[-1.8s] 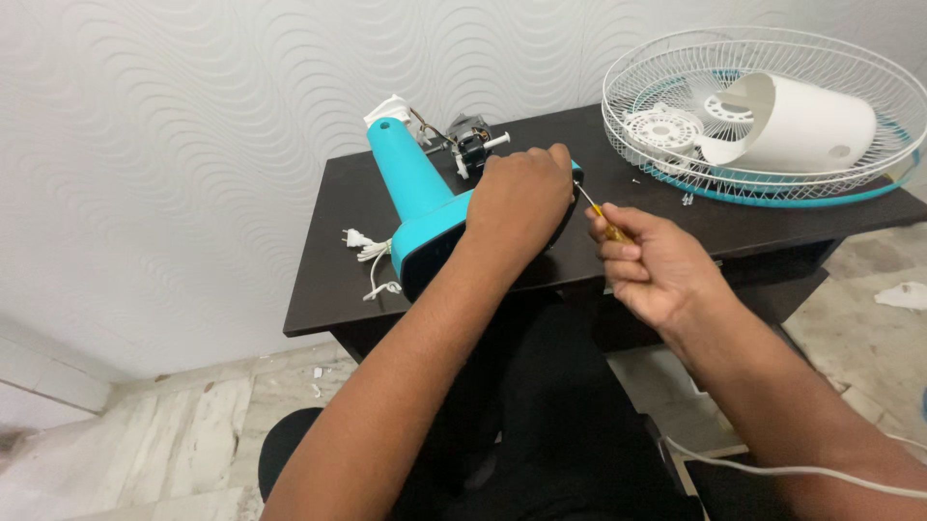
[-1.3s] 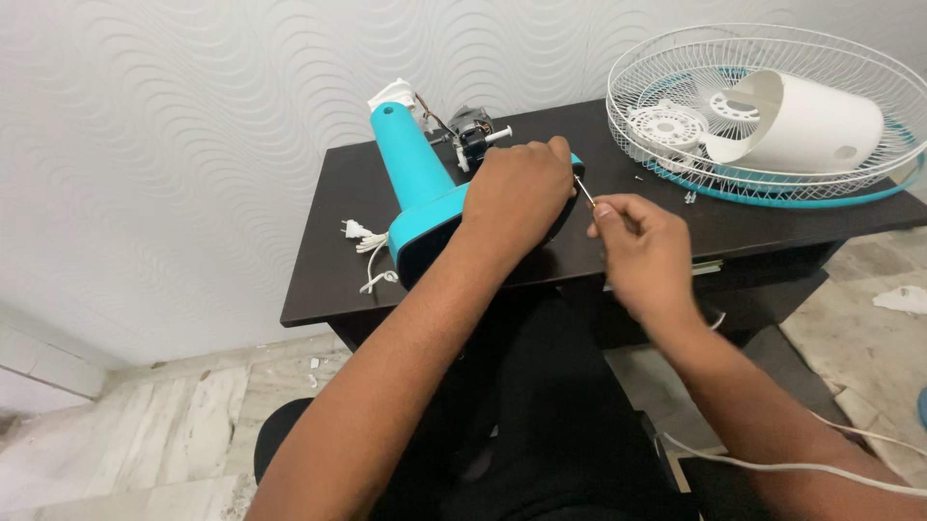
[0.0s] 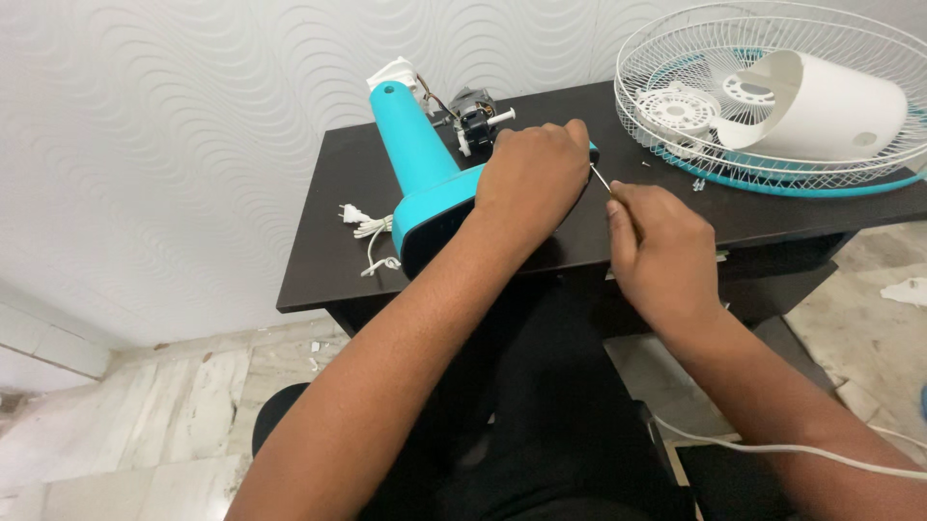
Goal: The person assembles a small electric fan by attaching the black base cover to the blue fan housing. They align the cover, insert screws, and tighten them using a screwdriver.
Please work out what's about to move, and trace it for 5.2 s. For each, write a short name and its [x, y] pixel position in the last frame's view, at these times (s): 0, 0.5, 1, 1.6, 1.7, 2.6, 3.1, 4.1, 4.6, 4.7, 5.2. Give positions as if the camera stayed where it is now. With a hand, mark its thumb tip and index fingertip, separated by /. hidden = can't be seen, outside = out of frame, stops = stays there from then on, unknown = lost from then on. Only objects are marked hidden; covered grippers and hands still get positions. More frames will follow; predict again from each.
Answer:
blue fan housing with black base cover: [449, 203] [447, 203] [448, 201] [436, 174] [471, 191] [445, 196] [449, 193] [452, 185] stops
yellow-handled screwdriver: [620, 203] [613, 194] [615, 192] [591, 202] [597, 216] [558, 220] [561, 221] [557, 221] [563, 224] [560, 219] [566, 216]
small silver screw: [592, 165] [588, 166] [590, 164] [552, 124] [534, 111] [491, 121] [501, 122] [512, 121] [515, 120] stops
small silver screw: hidden hidden hidden [545, 210] [540, 205] [518, 208] [520, 205] [527, 202] stops
left hand: [568, 156]/[562, 150] [562, 161]/[554, 154] [564, 154]/[557, 148] [551, 147]/[520, 118] [533, 135]/[498, 106] [498, 126]/[473, 110] [505, 124]/[480, 107] [491, 150]/[503, 111] [493, 152]/[504, 118] [496, 151]/[502, 118] [494, 148]/[486, 135]
right hand: [615, 207]/[616, 190] [620, 188]/[605, 194] [605, 193]/[604, 187] [590, 202]/[581, 205] [583, 212]/[591, 207] [556, 227]/[547, 213] [562, 227]/[546, 211] [554, 225]/[556, 214] [571, 218]/[562, 224] [567, 219]/[564, 219] [570, 202]/[565, 212]

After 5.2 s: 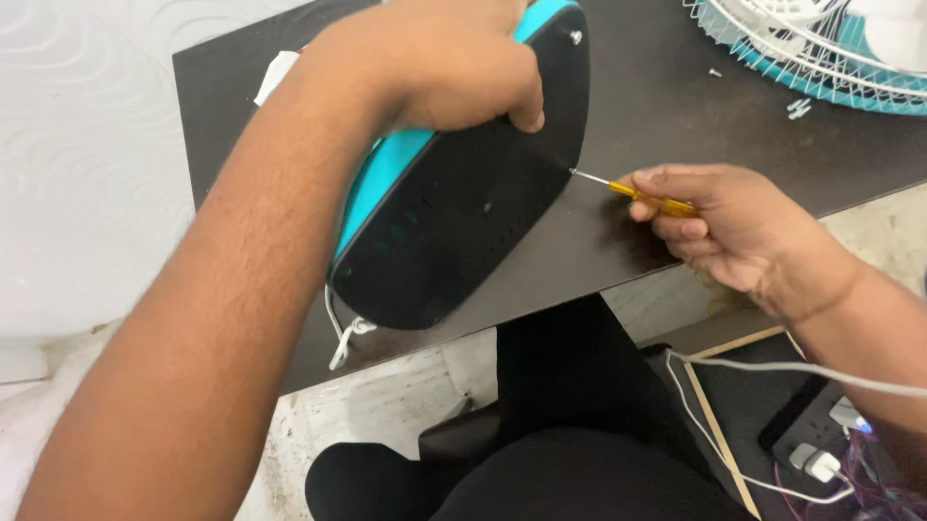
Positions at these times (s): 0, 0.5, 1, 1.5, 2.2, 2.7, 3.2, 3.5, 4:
blue fan housing with black base cover: [461, 181] [456, 177] [457, 171] [445, 167] stops
yellow-handled screwdriver: [632, 192] [605, 186] [605, 183] [603, 172] [603, 188] [590, 181] [577, 170] [602, 185] [579, 170]
small silver screw: [575, 36] [576, 29] [586, 43] [543, 16] [544, 27] [544, 31] [537, 27] [542, 37] [540, 29]
small silver screw: [572, 171] [565, 162] [556, 157] [560, 155] [558, 162] [555, 164] [553, 159] [553, 168] [549, 155]
left hand: [526, 116]/[496, 72] [516, 121]/[496, 84] [535, 125]/[517, 86] [496, 107]/[478, 76] [493, 113]/[497, 101] [498, 119]/[500, 86] [492, 118]/[490, 94] [485, 122]/[481, 95] [478, 124]/[485, 81]
right hand: [642, 171]/[628, 183] [635, 186]/[622, 183] [611, 200]/[608, 179] [618, 181]/[619, 167] [604, 184]/[592, 186] [601, 176]/[597, 177] [603, 212]/[591, 186] [604, 185]/[593, 181] [606, 190]/[605, 159]

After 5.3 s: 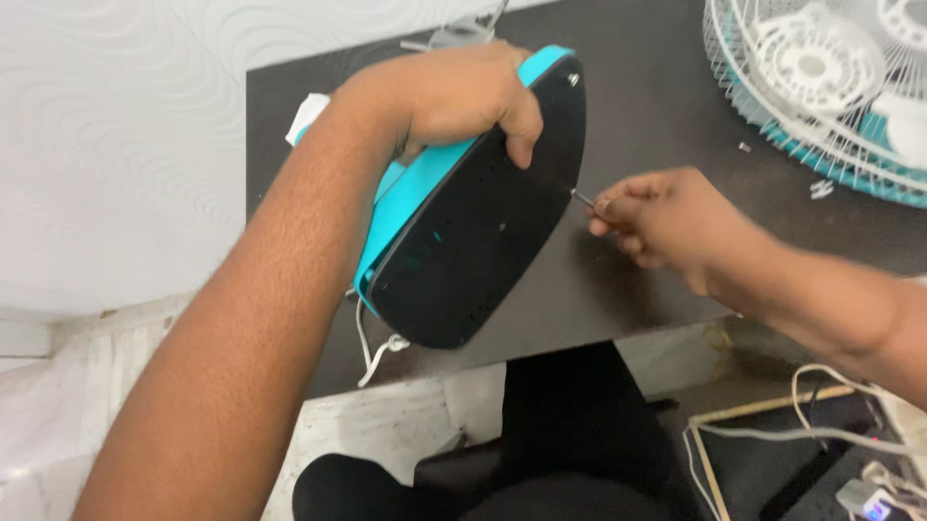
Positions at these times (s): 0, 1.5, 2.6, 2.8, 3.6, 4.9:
blue fan housing with black base cover: [472, 200] [360, 96] [346, 108] [354, 102] [366, 90] [362, 105]
yellow-handled screwdriver: [598, 208] [487, 226] [461, 234] [486, 215] hidden [669, 223]
small silver screw: [574, 80] outside [158, 31] [166, 21] outside outside
small silver screw: [574, 191] outside outside outside outside outside
left hand: [518, 154]/[515, 132] [321, 223]/[306, 192] [334, 220]/[343, 204] [339, 223]/[343, 206] [403, 224]/[374, 186] [407, 225]/[388, 200]
right hand: [610, 189]/[602, 200] [465, 209]/[483, 228] [438, 251]/[467, 181] [450, 222]/[473, 190] [491, 211]/[488, 173] [718, 153]/[744, 127]

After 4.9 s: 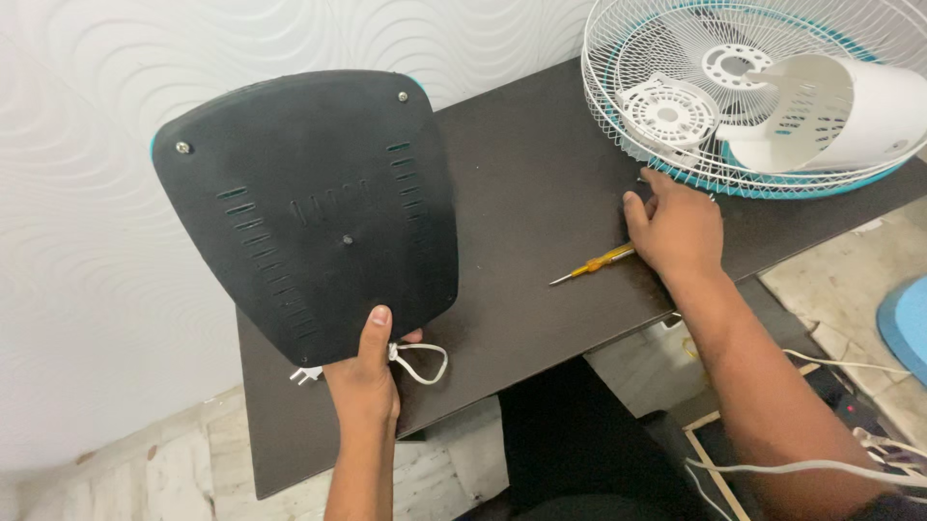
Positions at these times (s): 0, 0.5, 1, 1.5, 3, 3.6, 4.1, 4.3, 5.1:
blue fan housing with black base cover: [326, 217] [328, 212] [325, 215] [321, 215] [361, 213] [374, 212] stops
small silver screw: [183, 148] [177, 144] [170, 150] [169, 147] [247, 123] [268, 115] hidden hidden hidden
small silver screw: [401, 97] [401, 86] [392, 87] [387, 87] [438, 103] [453, 107] [458, 108] [455, 108] [463, 113]
small silver screw: [640, 179] [588, 218] [530, 262] [443, 316] [443, 309] [447, 313] stops
left hand: [379, 309]/[360, 290] [378, 307]/[358, 289] [372, 310]/[361, 295] [364, 311]/[356, 293] [385, 308]/[374, 297] [390, 310]/[374, 297] [395, 308]/[382, 300] stops
right hand: [629, 199]/[643, 176] [637, 198]/[642, 191] [533, 266]/[540, 238] [445, 320]/[449, 306] [441, 309]/[458, 307] [444, 318]/[461, 310] [442, 329]/[468, 302] [447, 327]/[457, 299] [450, 315]/[462, 308]

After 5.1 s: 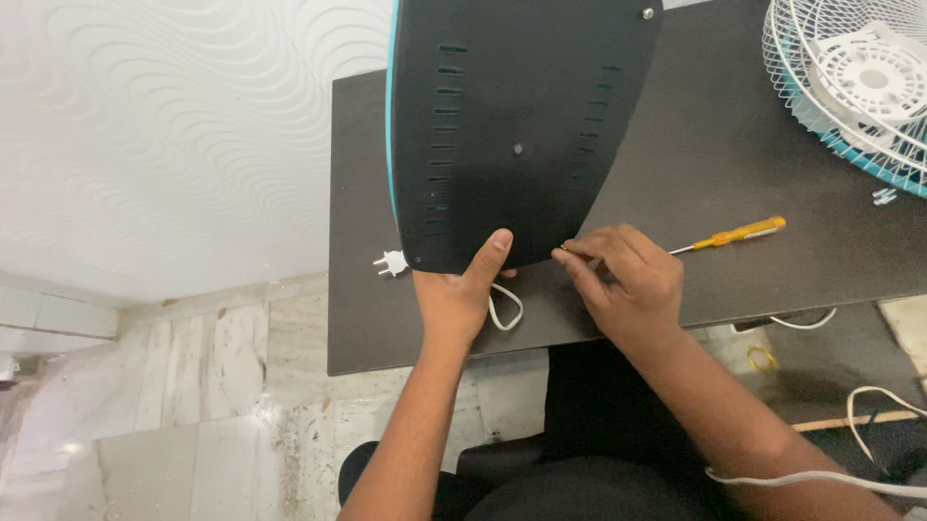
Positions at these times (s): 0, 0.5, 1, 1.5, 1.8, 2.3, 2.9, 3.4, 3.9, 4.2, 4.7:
blue fan housing with black base cover: [511, 124] [510, 123] [503, 124] [507, 125] [511, 126] [509, 124] [519, 124] [530, 134] [559, 153] [564, 155] [581, 146]
yellow-handled screwdriver: [731, 236] [731, 236] [731, 236] [731, 236] [731, 236] [731, 236] [731, 236] [727, 242] [637, 303] [643, 302] [619, 304]
small silver screw: [647, 13] [645, 8] [635, 7] [641, 9] [646, 8] [644, 7] [654, 14] [667, 34] [689, 94] [693, 107] [695, 149]
small silver screw: [562, 247] [562, 246] [560, 246] [562, 246] [564, 246] [563, 246] [568, 244] [570, 251] [574, 264] [571, 267] [562, 276]
left hand: [506, 231]/[486, 220] [503, 231]/[484, 217] [500, 229]/[481, 215] [502, 229]/[483, 219] [504, 229]/[484, 216] [503, 230]/[486, 217] [509, 230]/[486, 215] [515, 232]/[494, 215] [545, 242]/[513, 226] [550, 242]/[518, 225] [556, 244]/[518, 234]
right hand: [558, 253]/[574, 248] [562, 251]/[571, 245] [561, 254]/[570, 243] [561, 253]/[570, 236] [562, 250]/[572, 245] [562, 252]/[572, 241] [563, 247]/[578, 248] [728, 248]/[741, 227] [628, 312]/[636, 287] [628, 309]/[636, 288] [625, 317]/[624, 303]

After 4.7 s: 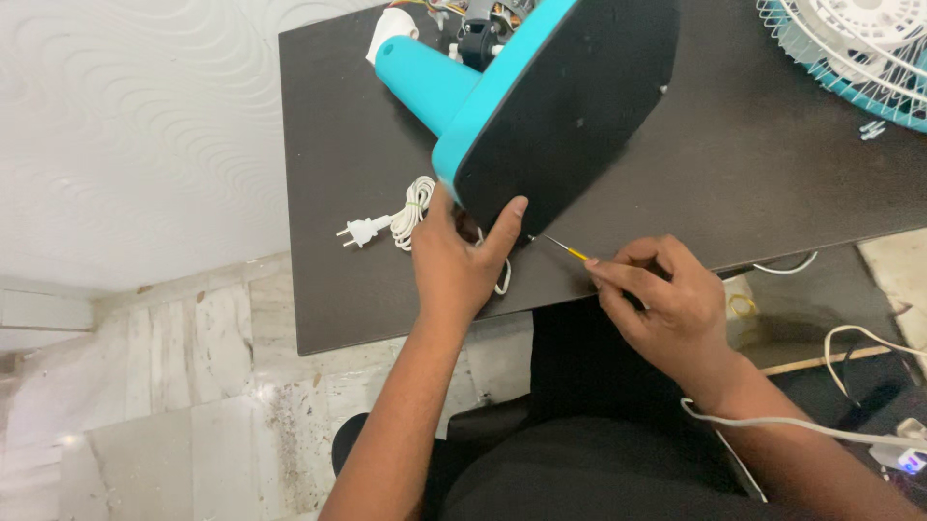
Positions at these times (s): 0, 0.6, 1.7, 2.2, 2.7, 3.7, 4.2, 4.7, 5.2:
blue fan housing with black base cover: [543, 94] [548, 102] [550, 103] [552, 104] [556, 111] [555, 114] [555, 111] [563, 102] [556, 107]
yellow-handled screwdriver: [589, 262] [583, 268] [603, 256] [606, 271] [607, 264] [573, 273] [597, 276] [591, 263] [598, 279]
small silver screw: [663, 88] [656, 98] [653, 99] [658, 98] [657, 106] stops
left hand: [522, 203]/[483, 196] [526, 206]/[497, 203] [536, 212]/[502, 200] [538, 214]/[503, 201] [543, 218]/[510, 190] [538, 209]/[511, 201] [538, 212]/[505, 193] [551, 210]/[515, 196] [546, 213]/[513, 216]
right hand: [598, 275]/[596, 261] [592, 282]/[589, 270] [607, 274]/[608, 252] [602, 284]/[609, 255] [605, 269]/[610, 253] [584, 256]/[572, 241] [597, 293]/[581, 257] [596, 283]/[589, 261] [588, 287]/[588, 262]

